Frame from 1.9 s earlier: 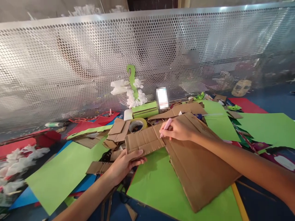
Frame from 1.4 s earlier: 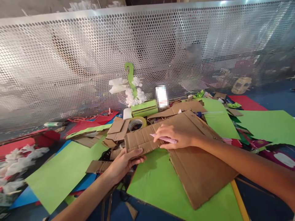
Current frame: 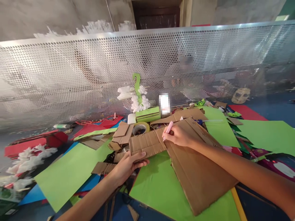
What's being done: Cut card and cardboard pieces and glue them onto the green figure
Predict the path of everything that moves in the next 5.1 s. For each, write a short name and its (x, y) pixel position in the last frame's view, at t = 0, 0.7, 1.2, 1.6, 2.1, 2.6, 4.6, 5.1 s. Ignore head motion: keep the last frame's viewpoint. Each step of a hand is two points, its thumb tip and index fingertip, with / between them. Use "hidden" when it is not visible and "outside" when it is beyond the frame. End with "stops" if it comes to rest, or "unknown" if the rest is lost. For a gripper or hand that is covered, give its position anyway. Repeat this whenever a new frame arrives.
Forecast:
large L-shaped cardboard sheet: (197, 161) (195, 161) (195, 161) (182, 147) (157, 121) hidden (65, 97) (84, 97)
pink pen: (168, 130) (170, 127) (168, 138) (174, 136) (211, 127) (158, 140) (152, 148) (152, 148)
orange and yellow scissors: hidden hidden hidden hidden (186, 168) (186, 168) (181, 150) (175, 151)
small cardboard strip: (149, 151) (134, 180) (121, 196) stops
left hand: (147, 153)/(146, 156) (129, 168)/(128, 162) (123, 152)/(124, 149) unknown
right hand: (162, 136)/(163, 140) (164, 130)/(164, 134) (165, 141)/(161, 137) (171, 137)/(167, 134) (207, 128)/(200, 119) (164, 144)/(157, 135) (180, 156)/(173, 152) (171, 158)/(169, 153)

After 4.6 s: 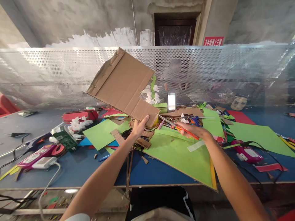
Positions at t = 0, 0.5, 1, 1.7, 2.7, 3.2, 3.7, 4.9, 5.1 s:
large L-shaped cardboard sheet: (124, 85) (129, 87) (131, 87) (132, 87) (127, 82) (129, 87) (132, 88) (139, 91) (139, 90)
orange and yellow scissors: (179, 128) (175, 128) (174, 129) (172, 130) stops
right hand: (178, 132)/(173, 130) (172, 133)/(171, 132) (168, 131)/(171, 133) (164, 131)/(170, 135) (165, 132)/(169, 135) (165, 132)/(172, 135) (163, 131)/(168, 136) stops

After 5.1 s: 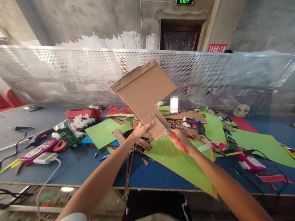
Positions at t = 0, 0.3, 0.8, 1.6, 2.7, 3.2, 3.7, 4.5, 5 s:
large L-shaped cardboard sheet: (145, 92) (144, 96) (142, 94) (144, 96) (148, 95) (151, 95) (150, 97) (131, 96) (166, 113)
orange and yellow scissors: (173, 135) (176, 134) (175, 135) (175, 136) (173, 135) (173, 137) (172, 136) (180, 142) (185, 135)
left hand: (154, 122)/(153, 116) (150, 118)/(151, 116) (151, 120)/(150, 114) (152, 120)/(151, 114) (152, 122)/(152, 115) (152, 121)/(153, 117) (152, 121)/(153, 117) (138, 113)/(141, 112) (147, 126)/(149, 118)
right hand: (164, 133)/(169, 139) (167, 133)/(174, 137) (166, 134)/(170, 134) (166, 134)/(169, 126) (164, 134)/(167, 123) (164, 134)/(166, 126) (164, 133)/(166, 123) (173, 138)/(166, 128) (185, 139)/(180, 139)

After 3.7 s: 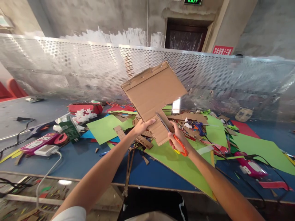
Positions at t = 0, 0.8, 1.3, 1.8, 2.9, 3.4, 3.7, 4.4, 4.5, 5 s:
large L-shaped cardboard sheet: (153, 95) (135, 93) (169, 113) (169, 113) (167, 113) (166, 112) (166, 112) (167, 111) (165, 113) (161, 103)
orange and yellow scissors: (174, 136) (183, 143) (188, 136) (186, 137) (176, 138) (176, 138) (176, 137) (174, 137) (174, 137) (181, 143)
left hand: (154, 120)/(155, 115) (141, 110)/(144, 110) (149, 124)/(151, 116) (150, 121)/(150, 113) (147, 122)/(149, 116) (147, 122)/(149, 115) (147, 123)/(149, 115) (147, 122)/(148, 117) (148, 121)/(148, 117) (145, 115)/(145, 108)
right hand: (166, 132)/(168, 123) (176, 138)/(168, 128) (187, 140)/(182, 139) (180, 139)/(180, 141) (169, 140)/(174, 141) (171, 141)/(178, 142) (170, 140)/(177, 142) (167, 136)/(178, 139) (167, 136)/(177, 139) (176, 145)/(179, 143)

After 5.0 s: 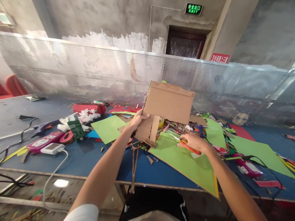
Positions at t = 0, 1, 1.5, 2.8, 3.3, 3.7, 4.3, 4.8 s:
large L-shaped cardboard sheet: (166, 106) (180, 103) hidden (201, 140) stops
orange and yellow scissors: (185, 144) (189, 152) stops
small cardboard strip: (150, 144) (150, 144) (150, 144) (150, 144) (150, 144) (150, 144) (150, 144) (143, 137)
narrow cardboard strip: hidden (179, 137) (186, 135) (178, 134) (177, 135) (176, 135) (168, 137) (165, 132)
long green curled figure with cardboard base: (125, 113) (125, 113) (125, 113) (125, 113) (125, 113) (125, 113) (134, 112) (131, 113)
left hand: (150, 117)/(150, 111) (168, 123)/(166, 119) unknown
right hand: (179, 146)/(182, 144) (173, 123)/(174, 126) (184, 122)/(182, 120) (176, 131)/(178, 119) (174, 131)/(173, 122) (173, 130)/(173, 122) (165, 134)/(166, 134) (143, 146)/(145, 137)

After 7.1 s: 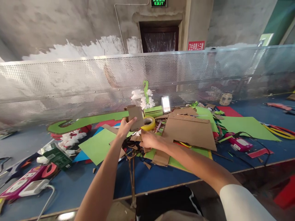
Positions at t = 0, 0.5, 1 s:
large L-shaped cardboard sheet: (187, 133) (187, 133) (184, 126)
small cardboard strip: (146, 146) (144, 140) (144, 140)
right hand: (142, 143)/(142, 133) (170, 141)/(157, 133) (176, 135)/(161, 132)

